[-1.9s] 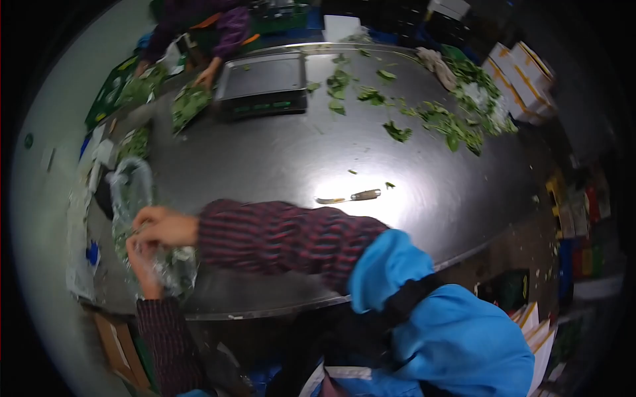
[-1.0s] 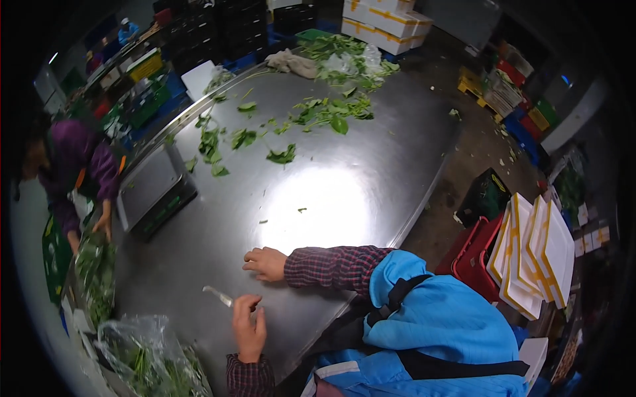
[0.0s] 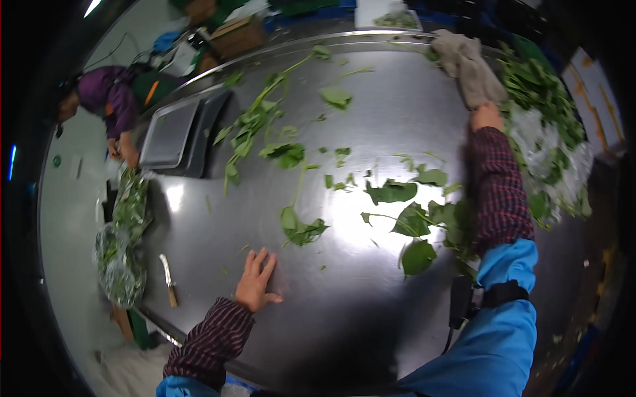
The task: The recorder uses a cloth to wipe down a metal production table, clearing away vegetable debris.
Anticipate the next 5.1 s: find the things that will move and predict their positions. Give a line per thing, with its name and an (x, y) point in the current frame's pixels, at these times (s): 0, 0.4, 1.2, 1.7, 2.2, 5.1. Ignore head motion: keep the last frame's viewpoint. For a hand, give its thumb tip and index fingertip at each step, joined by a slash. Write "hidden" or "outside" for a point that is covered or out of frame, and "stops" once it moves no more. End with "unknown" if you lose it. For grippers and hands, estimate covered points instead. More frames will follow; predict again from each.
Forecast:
grey-beige wiping cloth: (467, 67) (479, 46) (200, 320) (176, 362) (173, 303) (161, 316)
curved knife with wooden handle: (169, 282) (169, 282) (169, 282) (165, 287) (152, 306) hidden
left hand: (277, 299)/(273, 257) (275, 301)/(268, 258) (200, 349)/(217, 343) (180, 299)/(171, 292) (166, 316)/(159, 308) unknown
right hand: (476, 110)/(481, 108) (529, 31)/(516, 19) (263, 375)/(237, 332) (177, 353)/(179, 342) (183, 311)/(170, 300) (187, 332)/(179, 325)

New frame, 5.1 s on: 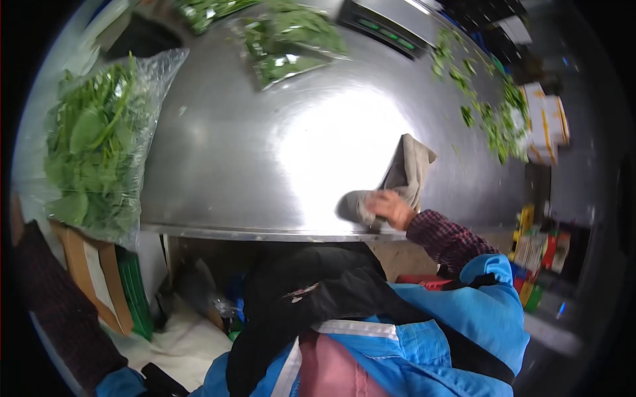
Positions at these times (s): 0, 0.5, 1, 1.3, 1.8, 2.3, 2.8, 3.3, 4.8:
grey-beige wiping cloth: (397, 184) (491, 172) (510, 183) (389, 204) (486, 170) (417, 200) (481, 157) (495, 139) (525, 141)
curved knife with wooden handle: hidden (429, 208) (404, 203) (334, 195) hidden hidden hidden hidden hidden
right hand: (380, 213)/(367, 207) (535, 174)/(543, 164) (523, 178)/(533, 168) (367, 212)/(365, 199) (475, 167)/(480, 162) (399, 212)/(400, 196) (470, 156)/(472, 147) (488, 134)/(488, 126) (522, 137)/(523, 133)

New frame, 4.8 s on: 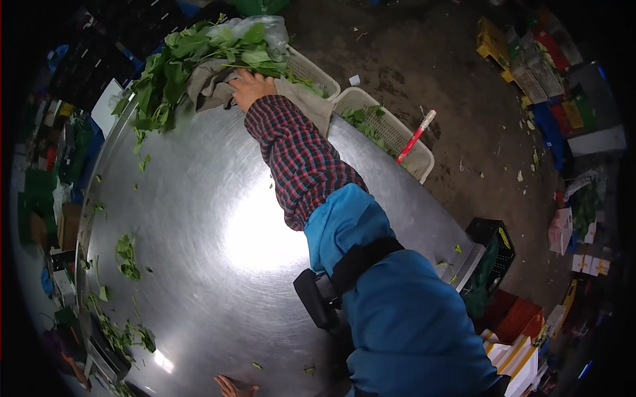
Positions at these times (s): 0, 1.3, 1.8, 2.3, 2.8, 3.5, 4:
grey-beige wiping cloth: (243, 91) (330, 110) (281, 310) (261, 383) (403, 191) (421, 259) (421, 259)
crumpled clear plastic bag: (253, 32) hidden hidden hidden hidden (289, 105) (289, 105)
left hand: (256, 388)/(221, 377) (257, 384)/(219, 371) (236, 387)/(212, 385) outside (282, 392)/(267, 388) (337, 160)/(319, 144) (329, 134)/(304, 123)
right hand: (237, 94)/(232, 82) (348, 135)/(345, 122) (303, 331)/(302, 304) (260, 384)/(252, 381) (411, 215)/(404, 200) (407, 162)/(399, 151) (366, 85)/(368, 81)

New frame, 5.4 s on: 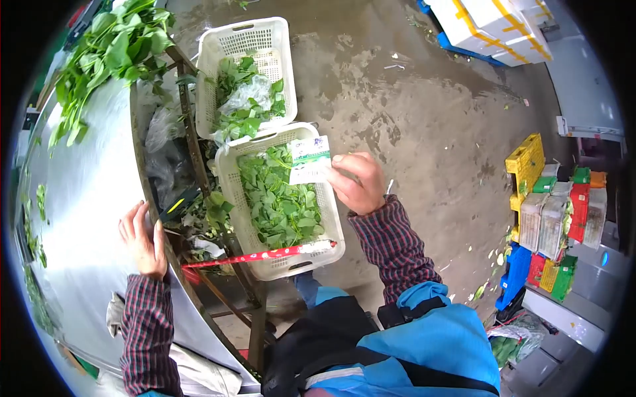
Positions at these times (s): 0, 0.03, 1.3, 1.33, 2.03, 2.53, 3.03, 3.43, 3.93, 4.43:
grey-beige wiping cloth: (194, 365) (194, 365) (194, 365) (194, 365) (194, 365) (194, 365) (194, 365) (194, 365) (194, 365) (126, 339)
small white and green label: (310, 160) (311, 166) (233, 374) (236, 374) (246, 364) (254, 356) (275, 347) (285, 289) (158, 325) (158, 325)
left hand: (156, 225)/(145, 205) (157, 223)/(146, 204) (236, 340)/(228, 332) (237, 341)/(228, 331) (194, 394)/(187, 388) (167, 388)/(162, 383) (148, 373)/(144, 367) (145, 371)/(141, 363) stops
right hand: (328, 174)/(326, 173) (329, 179)/(327, 181) (280, 353)/(272, 365) (282, 349)/(275, 362) (342, 244)/(353, 218) (288, 318)/(289, 313) (307, 301)/(310, 286) (328, 258)/(324, 244) (185, 320)/(182, 291) (128, 321)/(115, 308)

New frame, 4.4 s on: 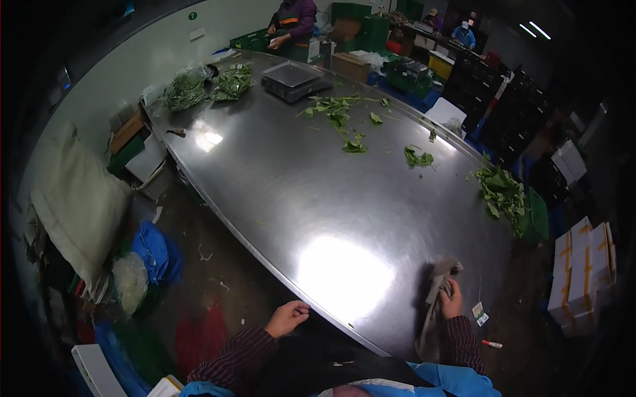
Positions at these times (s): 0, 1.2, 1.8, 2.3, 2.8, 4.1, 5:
grey-beige wiping cloth: (437, 298) (288, 141) (296, 111) (398, 145) (259, 179) (475, 183) (517, 235)
left hand: (307, 315)/(308, 307) (236, 175)/(238, 172) (227, 145)/(227, 140) (228, 142)/(229, 139) (236, 135)/(237, 133) (368, 240)/(369, 225) (363, 234)/(364, 219)
right hand: (442, 294)/(447, 281) (308, 157)/(305, 141) (294, 116)/(297, 111) (404, 154)/(412, 151) (247, 182)/(249, 172) (469, 185)/(469, 178) (517, 231)/(520, 222)

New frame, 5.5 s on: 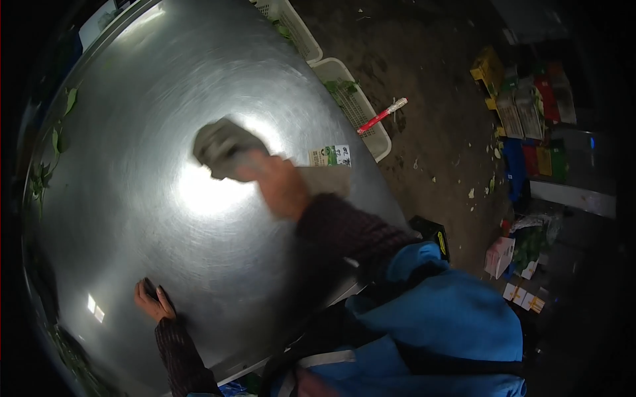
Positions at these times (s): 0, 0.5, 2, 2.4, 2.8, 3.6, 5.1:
grey-beige wiping cloth: (248, 159) (386, 107) (126, 286) (115, 319) (99, 350) (136, 362) (390, 170)
curved knife with wooden handle: (122, 396) (122, 396) (122, 396) (122, 396) outside outside hidden
left hand: (156, 288)/(140, 281) (176, 261)/(161, 254) (187, 394)/(183, 393) (140, 383)/(133, 381) (129, 386)/(127, 384) (155, 385)/(140, 376) (381, 173)/(379, 156)
right hand: (263, 181)/(245, 170) (408, 105)/(404, 85) (125, 292)/(116, 274) (112, 322)/(101, 309) (102, 352)/(92, 345) (156, 376)/(154, 381) (424, 291)/(423, 286)

